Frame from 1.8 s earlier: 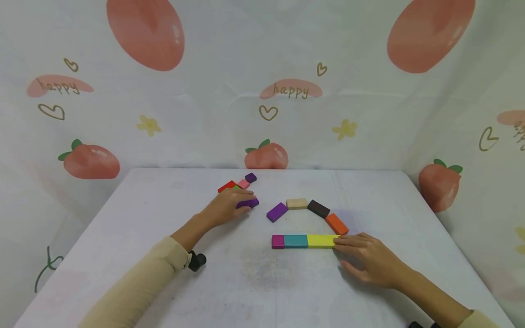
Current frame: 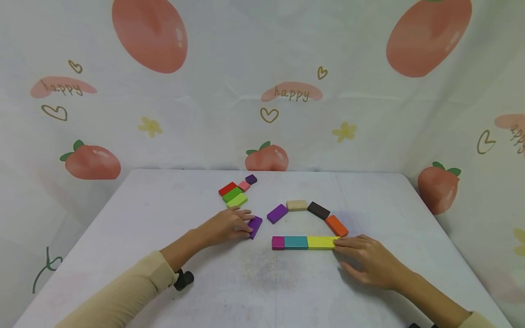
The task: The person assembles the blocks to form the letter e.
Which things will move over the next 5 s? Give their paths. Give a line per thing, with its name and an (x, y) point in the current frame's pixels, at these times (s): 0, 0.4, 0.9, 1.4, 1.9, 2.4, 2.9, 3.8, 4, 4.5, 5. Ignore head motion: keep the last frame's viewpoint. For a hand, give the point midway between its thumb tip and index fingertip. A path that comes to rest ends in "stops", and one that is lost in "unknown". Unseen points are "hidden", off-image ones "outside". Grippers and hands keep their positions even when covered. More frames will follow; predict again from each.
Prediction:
purple rectangular block: (254, 227) (258, 229) (264, 232) stops
lime green block: (237, 200) (237, 200) (237, 200) (237, 200) (237, 200) (237, 200) (237, 200) (238, 202) (238, 204) (237, 215) (236, 229)
left hand: (248, 236) (252, 239) (257, 241) (260, 242) (261, 242) (262, 241) (262, 242) (229, 212) (228, 213) (225, 222) (226, 239)

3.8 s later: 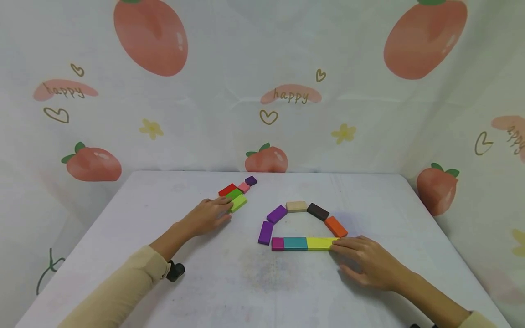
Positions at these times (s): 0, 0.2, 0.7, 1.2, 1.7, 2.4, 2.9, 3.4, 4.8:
lime green block: (238, 203) (237, 205) (236, 216) (235, 229) (239, 240) (240, 245) (242, 252) (253, 258) (267, 258)
left hand: (229, 213) (228, 215) (225, 223) (225, 240) (232, 246) (234, 252) (237, 260) (249, 270) (264, 270)

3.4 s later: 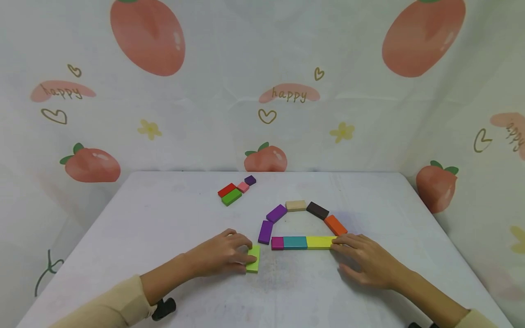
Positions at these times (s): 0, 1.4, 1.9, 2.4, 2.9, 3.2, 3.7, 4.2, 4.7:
lime green block: (253, 258) (267, 256) stops
left hand: (248, 269) (264, 270) (266, 269) (266, 268) (247, 224) (227, 202) (227, 205) (225, 202) (224, 195)

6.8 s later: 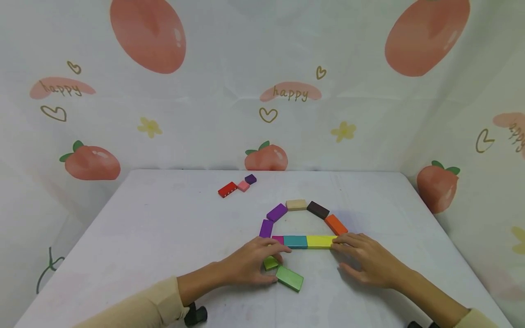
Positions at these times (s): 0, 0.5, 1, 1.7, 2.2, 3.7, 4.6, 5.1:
red block: (227, 190) (227, 190) (227, 190) (227, 190) (228, 188) (270, 210) (312, 270) (315, 284)
left hand: (283, 268) (283, 269) (282, 270) (244, 196) (224, 180) (262, 205) (306, 264) (313, 277)

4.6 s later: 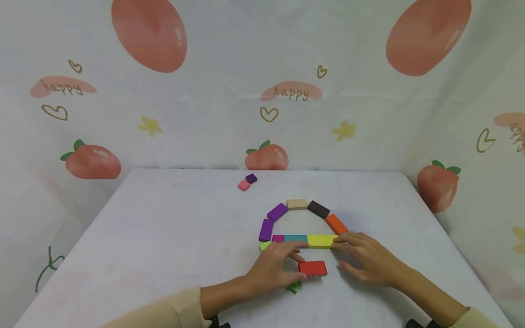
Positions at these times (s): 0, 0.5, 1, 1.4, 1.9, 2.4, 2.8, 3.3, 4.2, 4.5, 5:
red block: (313, 269) (315, 283) stops
small pink block: (244, 185) (244, 185) (244, 185) (244, 185) (244, 185) (244, 185) (244, 185) (244, 185) (246, 184) (245, 184) (255, 187)
left hand: (307, 263) (313, 277) (313, 281) (313, 282) (306, 260) (253, 188) (241, 186) (238, 183) (240, 179) (240, 179) (249, 182)

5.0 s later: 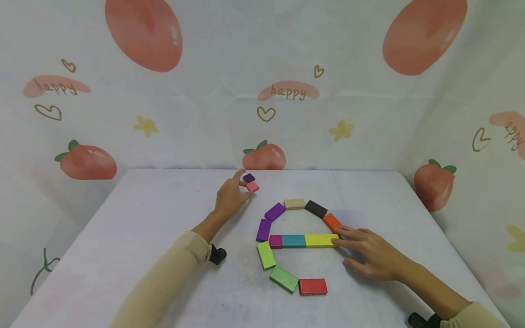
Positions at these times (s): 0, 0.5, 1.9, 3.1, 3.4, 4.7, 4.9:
small pink block: (252, 187) (291, 220) (335, 285) stops
left hand: (246, 182) (287, 215) (336, 279) (286, 206) (260, 189) (246, 182) (245, 183)

